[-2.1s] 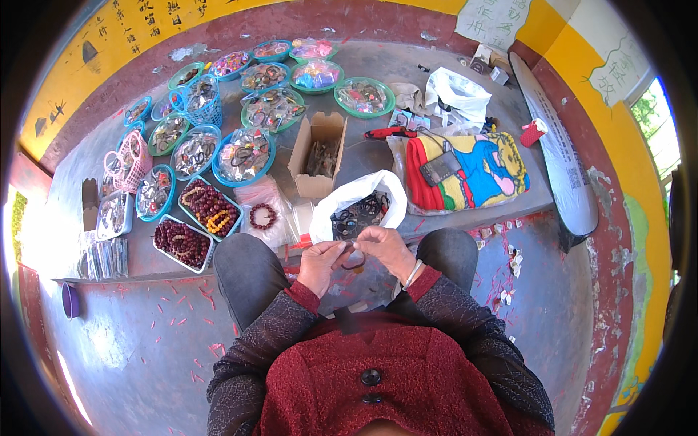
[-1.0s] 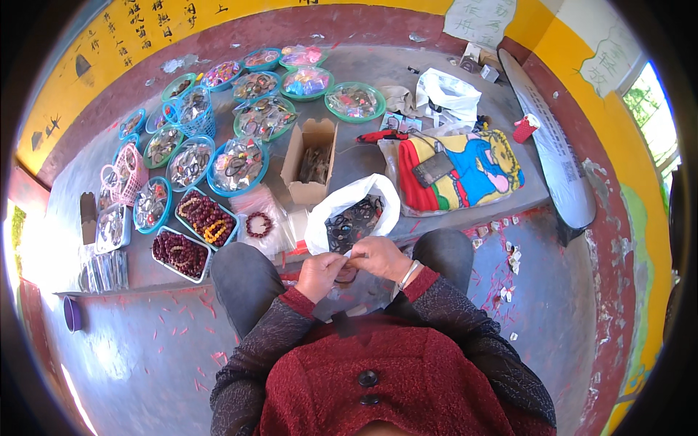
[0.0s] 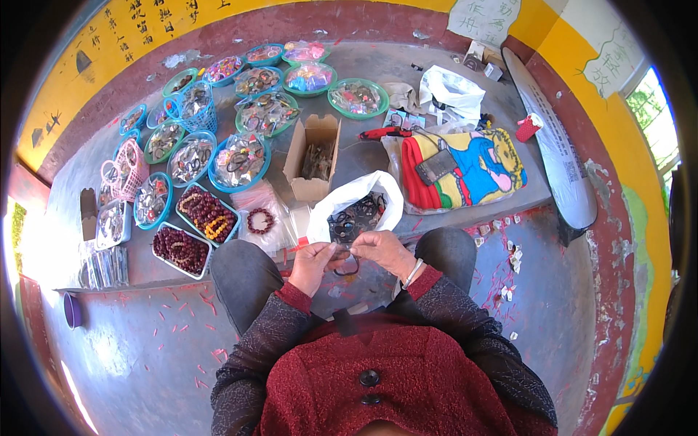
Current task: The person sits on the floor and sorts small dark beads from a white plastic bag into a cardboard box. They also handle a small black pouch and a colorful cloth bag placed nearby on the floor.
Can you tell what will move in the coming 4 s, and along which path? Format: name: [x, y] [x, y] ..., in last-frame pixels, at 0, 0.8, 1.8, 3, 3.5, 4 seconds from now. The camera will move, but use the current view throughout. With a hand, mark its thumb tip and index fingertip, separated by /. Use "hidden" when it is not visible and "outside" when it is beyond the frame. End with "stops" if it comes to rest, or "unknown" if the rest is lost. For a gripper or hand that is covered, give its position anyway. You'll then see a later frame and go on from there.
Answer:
clear packet with a dark hair tie: [345, 264] [346, 263] [321, 158] [314, 159] stops
left hand: [331, 246]/[341, 248] [342, 250]/[346, 253] [340, 252]/[343, 250] [289, 229]/[293, 232] [307, 234]/[294, 236] [301, 235]/[292, 238]
right hand: [354, 251]/[354, 251] [355, 251]/[354, 252] [347, 142]/[345, 140] [359, 295]/[362, 294] stops

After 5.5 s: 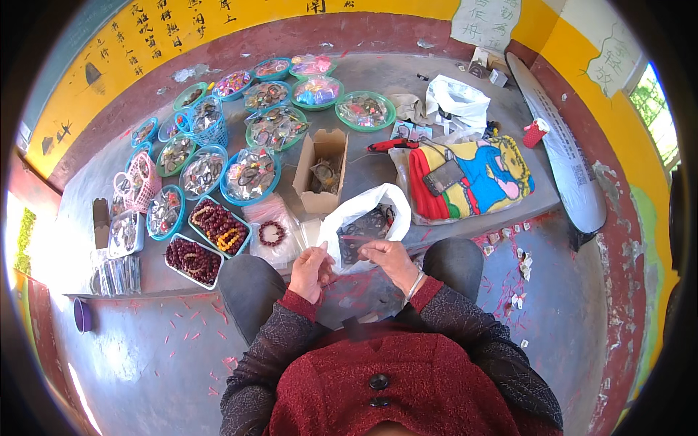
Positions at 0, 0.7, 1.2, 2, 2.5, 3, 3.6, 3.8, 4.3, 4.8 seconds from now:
small clear bag with red strip: [349, 254] [341, 256] [344, 255] [338, 259] [348, 272] [348, 266] [352, 270] [354, 267] [361, 264] [354, 268]
left hand: [323, 247]/[325, 256] [340, 258]/[343, 260] [346, 263]/[351, 261] [341, 262]/[345, 261] [348, 271]/[348, 269] [340, 265]/[339, 263] [343, 268]/[346, 264] [348, 271]/[349, 267] [364, 282]/[363, 262] [350, 270]/[351, 266]
right hand: [364, 251]/[359, 252] [359, 266]/[355, 268] [360, 268]/[360, 268] [363, 256]/[364, 242] [359, 269]/[356, 260] [366, 265]/[357, 253] [356, 272]/[353, 262] [360, 261]/[359, 266] [366, 256]/[365, 256] [363, 261]/[362, 258]

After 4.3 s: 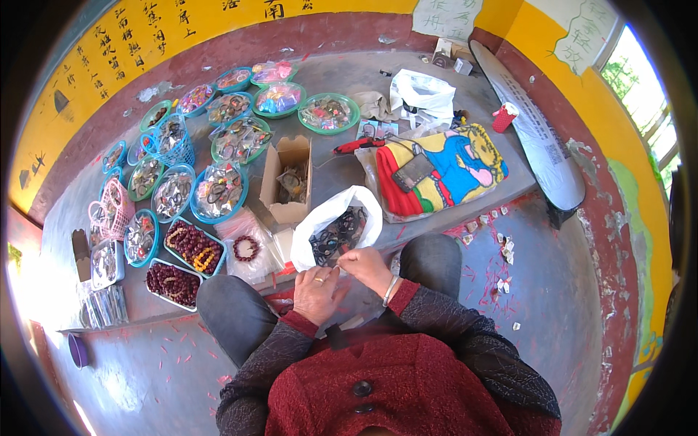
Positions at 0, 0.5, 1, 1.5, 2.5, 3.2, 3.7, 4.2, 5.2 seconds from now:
small clear bag with red strip: [337, 270] [331, 275] [334, 277] [336, 277] [326, 280] [315, 278] [300, 263] [298, 264] [304, 265]
left hand: [342, 289]/[338, 269] [327, 278]/[328, 273] [334, 282]/[338, 270] [338, 289]/[341, 274] [337, 284]/[336, 269] [319, 271]/[325, 266] [295, 262]/[299, 258] [298, 263]/[305, 261] [302, 265]/[310, 264]
right hand: [341, 262]/[340, 262] [337, 268]/[337, 265] [339, 277]/[336, 275] [342, 283]/[339, 283] [339, 283]/[333, 274] [336, 290]/[313, 271] [335, 241]/[332, 241] [332, 245]/[332, 240] [344, 240]/[340, 238]

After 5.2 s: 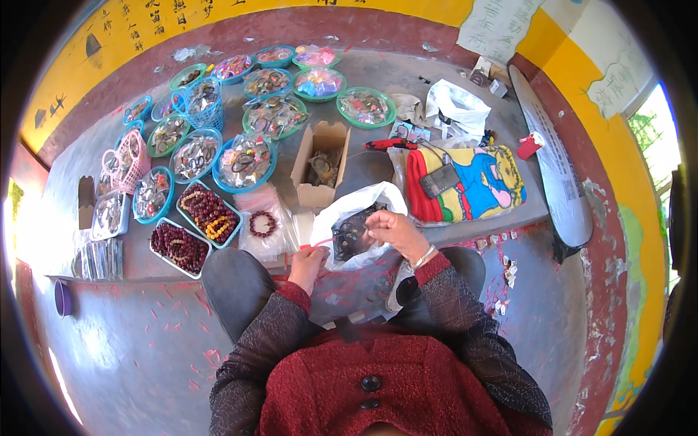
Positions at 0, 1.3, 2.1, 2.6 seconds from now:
small clear bag with red strip: [323, 251] [341, 262] stops
dark hair tie: [368, 237] [346, 254] stops
left hand: [321, 250]/[328, 251] [338, 259]/[342, 259] [334, 250]/[344, 247] [335, 252]/[346, 245]
right hand: [371, 232]/[367, 229] [355, 257]/[352, 256] [359, 246]/[348, 243] [358, 256]/[350, 254]

